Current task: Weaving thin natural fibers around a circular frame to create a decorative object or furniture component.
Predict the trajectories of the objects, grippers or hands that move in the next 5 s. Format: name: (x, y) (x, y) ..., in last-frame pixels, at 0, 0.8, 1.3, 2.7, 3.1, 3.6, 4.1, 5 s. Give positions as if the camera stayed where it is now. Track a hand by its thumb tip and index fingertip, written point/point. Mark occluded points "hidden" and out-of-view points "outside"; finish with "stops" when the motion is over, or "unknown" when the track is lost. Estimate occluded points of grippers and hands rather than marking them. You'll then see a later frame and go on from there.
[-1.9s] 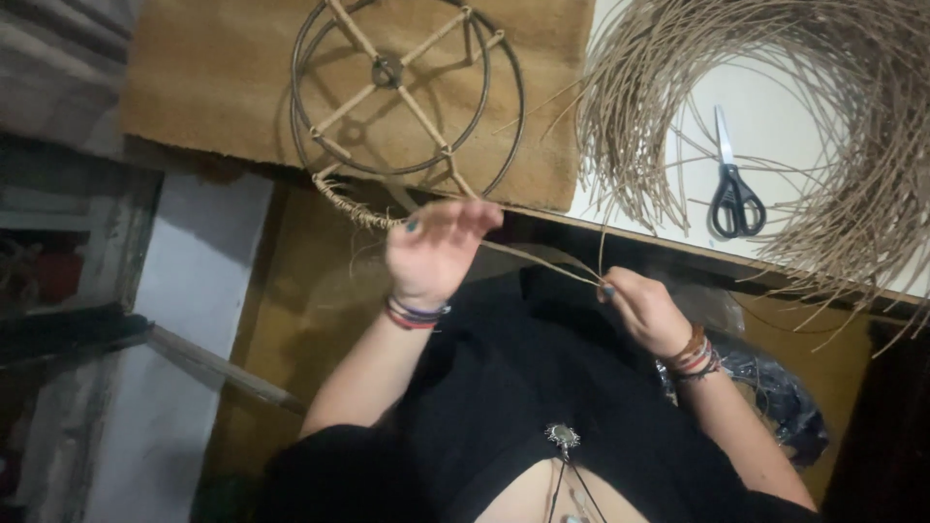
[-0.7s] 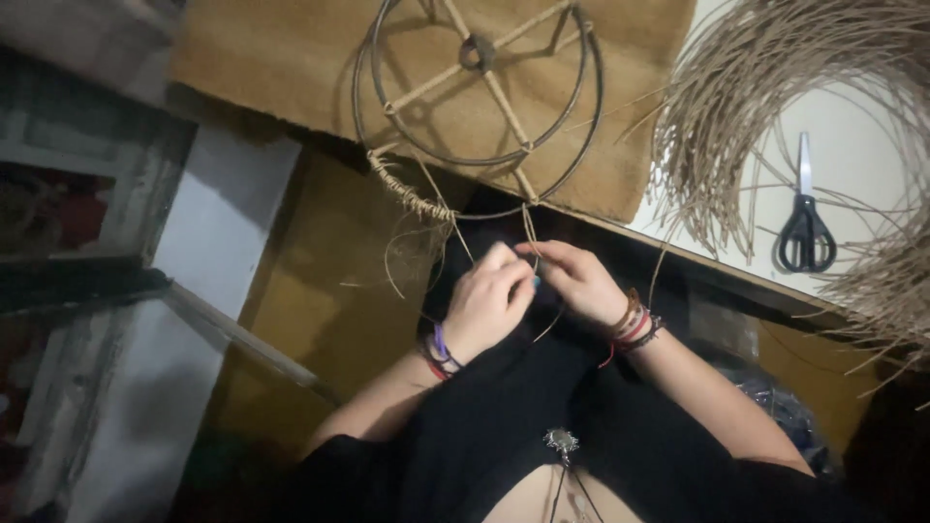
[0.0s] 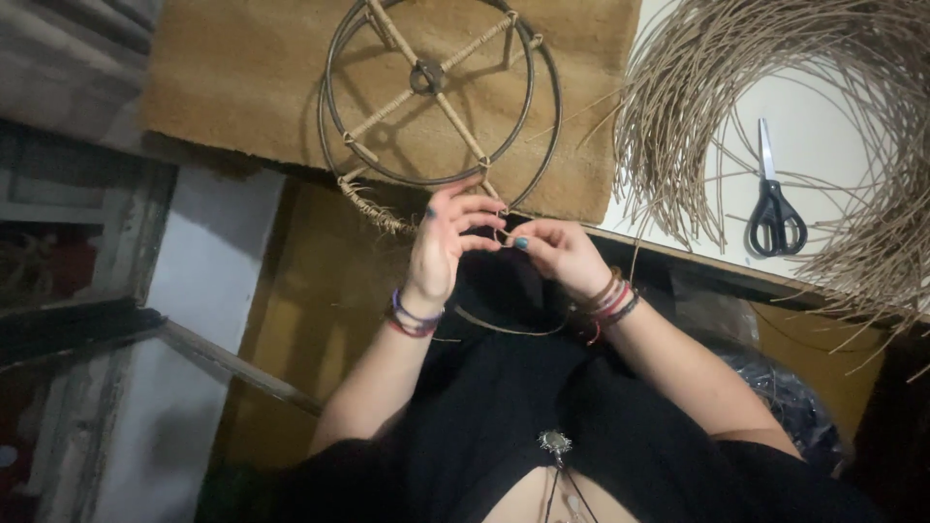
thin tan fiber strand: (503, 241) (482, 241) (471, 225) (462, 296) (401, 265) hidden hidden hidden
left hand: (437, 202)/(477, 178) (475, 232)/(484, 222) (431, 177)/(439, 181) (423, 233)/(436, 220) (394, 271)/(394, 270) (562, 255)/(570, 249) (709, 66)/(723, 58) (536, 237)/(547, 222)
right hand: (518, 241)/(511, 242) (497, 246)/(490, 243) (499, 257)/(493, 256) (486, 218)/(482, 212) (498, 231)/(491, 218) (732, 211)/(724, 202) (742, 221)/(731, 210) (762, 169)/(739, 183)

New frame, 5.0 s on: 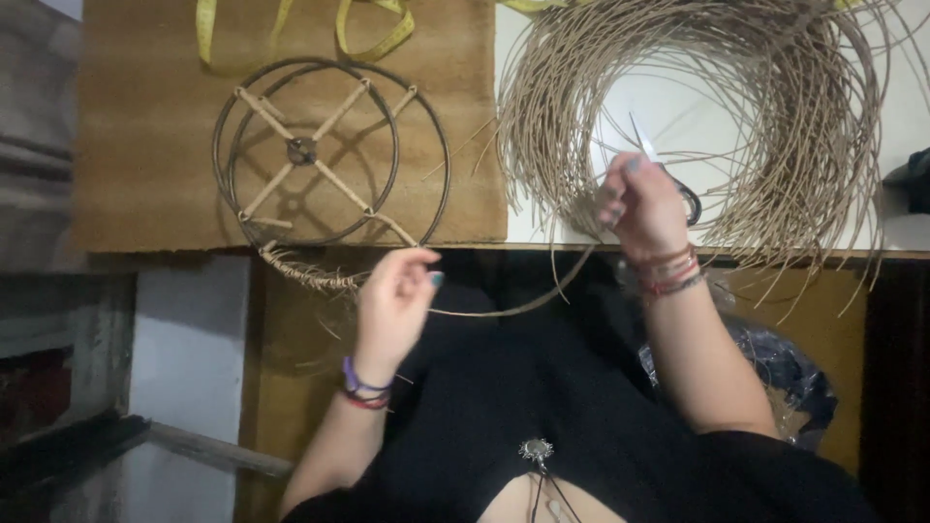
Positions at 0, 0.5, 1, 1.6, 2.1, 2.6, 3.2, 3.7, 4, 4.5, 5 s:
thin tan fiber strand: (523, 307) (520, 289) (524, 357) (489, 311) (462, 275) (456, 301) (364, 268) (424, 299) (432, 302) (420, 284) (396, 302)
left hand: (431, 272)/(435, 257) (477, 246)/(514, 262) (453, 263)/(468, 258) (467, 269)/(493, 257) (294, 241)/(298, 231) (272, 259)/(274, 256) (400, 303)/(366, 269) (418, 313)/(423, 310) (407, 300)/(414, 297) (398, 279)/(397, 274) (386, 330)/(364, 279)
right hand: (630, 159)/(615, 176) (529, 294)/(535, 318) (538, 273)/(517, 267) (494, 317)/(506, 352) (577, 291)/(559, 300) (562, 318)/(555, 316) (397, 267)/(390, 249) (426, 304)/(425, 271) (442, 303)/(427, 293) (437, 275)/(429, 280) (414, 289)/(409, 294)

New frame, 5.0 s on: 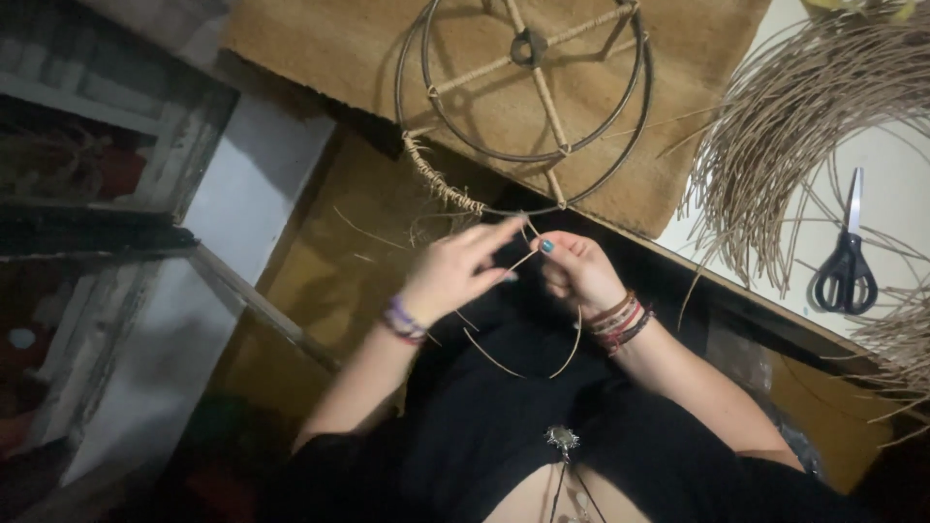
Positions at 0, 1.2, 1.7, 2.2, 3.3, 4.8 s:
thin tan fiber strand: (526, 250) (513, 236) (509, 267) (494, 272) hidden hidden
left hand: (510, 273)/(521, 215) (493, 201)/(503, 209) (503, 221)/(523, 216) (494, 222)/(511, 232) (589, 257)/(598, 243) (684, 243)/(658, 263)
right hand: (542, 244)/(534, 247) (526, 268)/(514, 259) (498, 289)/(499, 285) (508, 218)/(511, 214) (643, 275)/(639, 266) (767, 173)/(746, 155)

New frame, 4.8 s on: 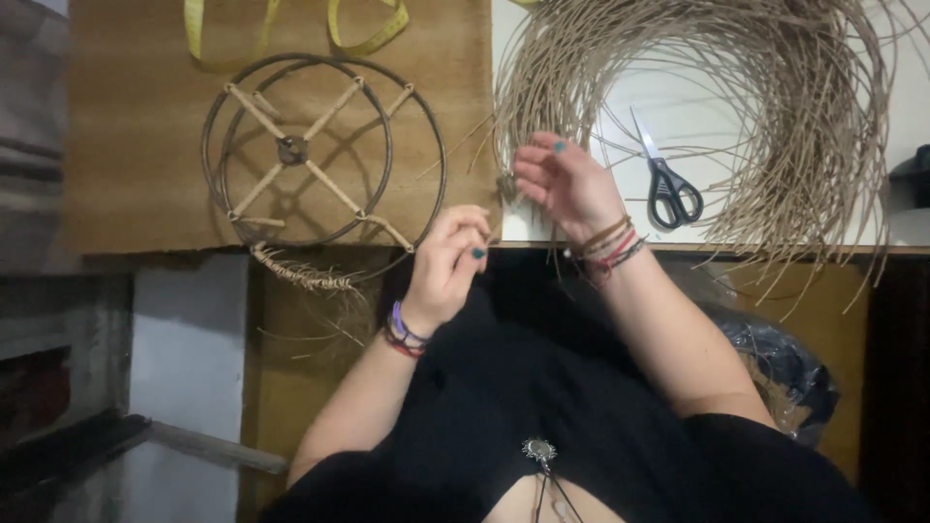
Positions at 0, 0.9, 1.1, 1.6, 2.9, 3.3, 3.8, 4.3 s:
thin tan fiber strand: (497, 225) (501, 395) (502, 397) (480, 402) (432, 270) (432, 303) (338, 267) (416, 279)
left hand: (483, 244)/(481, 266) (513, 263)/(518, 284) (492, 275)/(500, 291) (427, 239)/(448, 237) (324, 222)/(327, 206) (274, 320)/(314, 337) (402, 294)/(363, 259) (430, 320)/(432, 325)
right hand: (553, 146)/(535, 137) (527, 216)/(494, 192) (532, 188)/(503, 186) (549, 283)/(532, 274) (520, 311)/(522, 325) (522, 303)/(516, 308) (386, 258)/(389, 251) (435, 295)/(417, 296)

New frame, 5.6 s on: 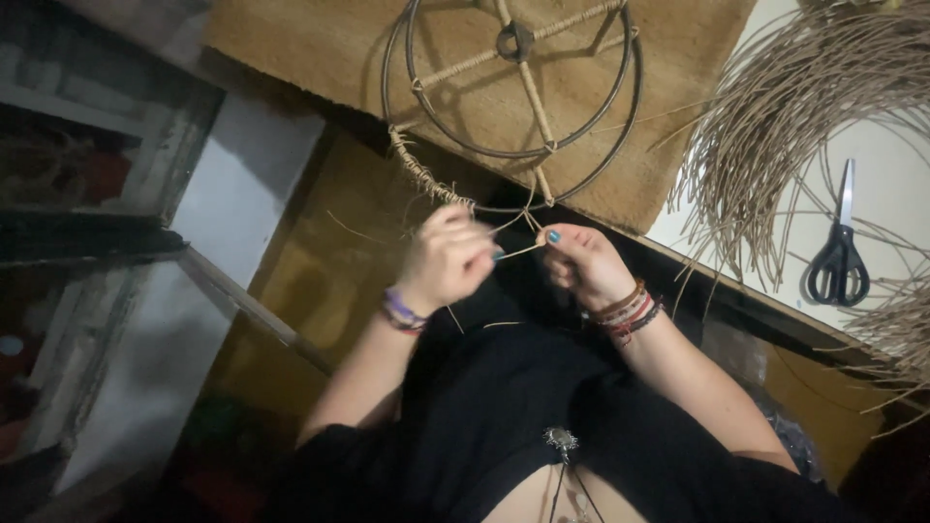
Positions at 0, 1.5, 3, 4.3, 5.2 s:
thin tan fiber strand: (523, 232) (520, 231) (438, 247) hidden hidden
left hand: (494, 247)/(488, 259) (514, 228)/(514, 232) (425, 240)/(427, 240) (799, 84)/(817, 75) (657, 252)/(639, 268)
right hand: (548, 235)/(537, 243) (539, 257)/(521, 246) (545, 213)/(538, 206) (824, 248)/(802, 240) outside

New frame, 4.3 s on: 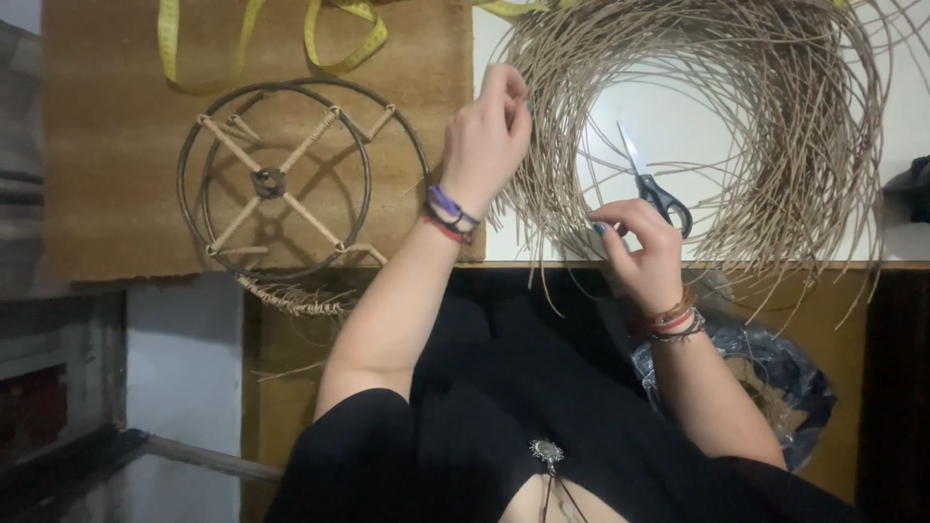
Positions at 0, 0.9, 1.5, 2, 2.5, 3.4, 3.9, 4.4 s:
thin tan fiber strand: hidden (490, 267) (526, 341) (521, 430) (449, 404) (392, 298) (415, 318) (378, 305)
left hand: (518, 102)/(523, 92) (462, 295)/(465, 310) (480, 247)/(496, 264) (444, 268)/(457, 276) (414, 285)/(434, 268) (260, 271)/(258, 264) (234, 354)/(253, 364) (394, 327)/(352, 293)
right hand: (608, 221)/(591, 220) (648, 48)/(632, 45) (566, 241)/(572, 240) (456, 324)/(445, 270) (445, 314)/(438, 330) (522, 318)/(516, 329) (524, 323)/(520, 320) (371, 280)/(371, 271)

